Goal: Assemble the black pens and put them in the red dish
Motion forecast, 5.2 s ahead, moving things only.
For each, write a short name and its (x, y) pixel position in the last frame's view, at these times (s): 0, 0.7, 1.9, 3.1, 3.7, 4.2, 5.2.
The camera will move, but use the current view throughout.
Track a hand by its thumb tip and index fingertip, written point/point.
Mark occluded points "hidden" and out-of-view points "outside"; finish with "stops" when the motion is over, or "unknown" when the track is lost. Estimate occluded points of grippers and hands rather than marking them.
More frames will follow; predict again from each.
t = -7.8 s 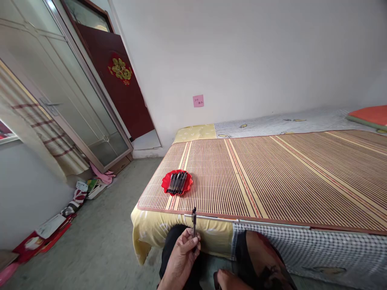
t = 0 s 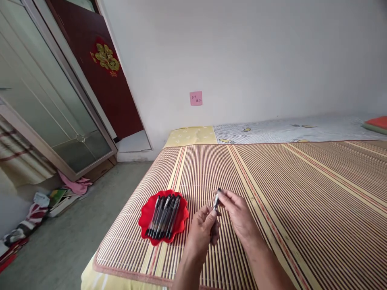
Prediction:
black pen barrel: (214, 211) (165, 209) (166, 210) (168, 209) (169, 209) (170, 208) (205, 209)
clear and black pen cap: (217, 197) (202, 201) (199, 202) (199, 200) stops
left hand: (220, 211)/(217, 219) (166, 198)/(164, 199) (167, 197)/(166, 197) (170, 198)/(169, 198) (171, 197)/(169, 199) (171, 197)/(170, 198) (214, 209)/(207, 206)
right hand: (220, 188)/(216, 192) (200, 199)/(198, 195) (198, 210)/(195, 195) (200, 206)/(195, 191) (201, 206)/(194, 194) (202, 208)/(194, 192) (220, 192)/(214, 195)

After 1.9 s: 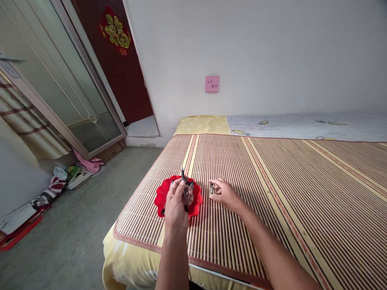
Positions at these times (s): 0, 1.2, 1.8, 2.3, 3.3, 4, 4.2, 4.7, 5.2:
black pen barrel: (184, 192) (187, 191) (187, 191) (188, 191) (223, 195) (229, 199) (228, 199) (228, 199) (231, 204)
left hand: (187, 180)/(184, 180) (191, 181)/(187, 182) (191, 180)/(187, 182) (191, 181)/(187, 182) (235, 196)/(225, 193) (237, 198)/(234, 199) (235, 198)/(235, 200) (239, 195)/(230, 200) (237, 195)/(235, 207)
right hand: (211, 196)/(207, 182) (213, 193)/(208, 178) (213, 193)/(206, 181) (214, 194)/(207, 179) (242, 180)/(233, 183) (240, 184)/(237, 189) (239, 185)/(237, 190) (237, 185)/(233, 189) (236, 187)/(229, 187)

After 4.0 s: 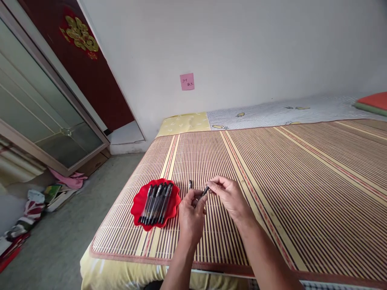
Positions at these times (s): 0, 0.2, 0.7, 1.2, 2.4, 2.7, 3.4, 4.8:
black pen barrel: (200, 197) (200, 198) (200, 197) (202, 202) (194, 200) (192, 199) (192, 205) (193, 219)
thin pen ink refill: hidden hidden hidden hidden (220, 191) (207, 193) (195, 199) (196, 213)
left hand: (207, 196)/(205, 197) (205, 196)/(206, 197) (207, 193)/(201, 199) (204, 193)/(206, 204) (199, 193)/(198, 201) (208, 201)/(203, 203) (191, 199)/(195, 204) (170, 193)/(173, 194)
right hand: (205, 182)/(207, 187) (206, 183)/(207, 187) (204, 183)/(203, 187) (204, 186)/(200, 186) (229, 176)/(228, 175) (210, 182)/(209, 181) (193, 194)/(195, 196) (195, 213)/(192, 199)

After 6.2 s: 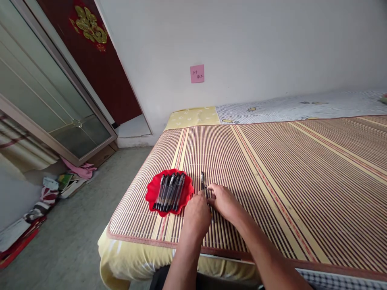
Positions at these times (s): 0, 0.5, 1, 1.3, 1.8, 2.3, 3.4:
right hand: (208, 201)/(204, 190) (207, 199)/(204, 193) (206, 198)/(204, 195) (210, 194)/(204, 183) stops

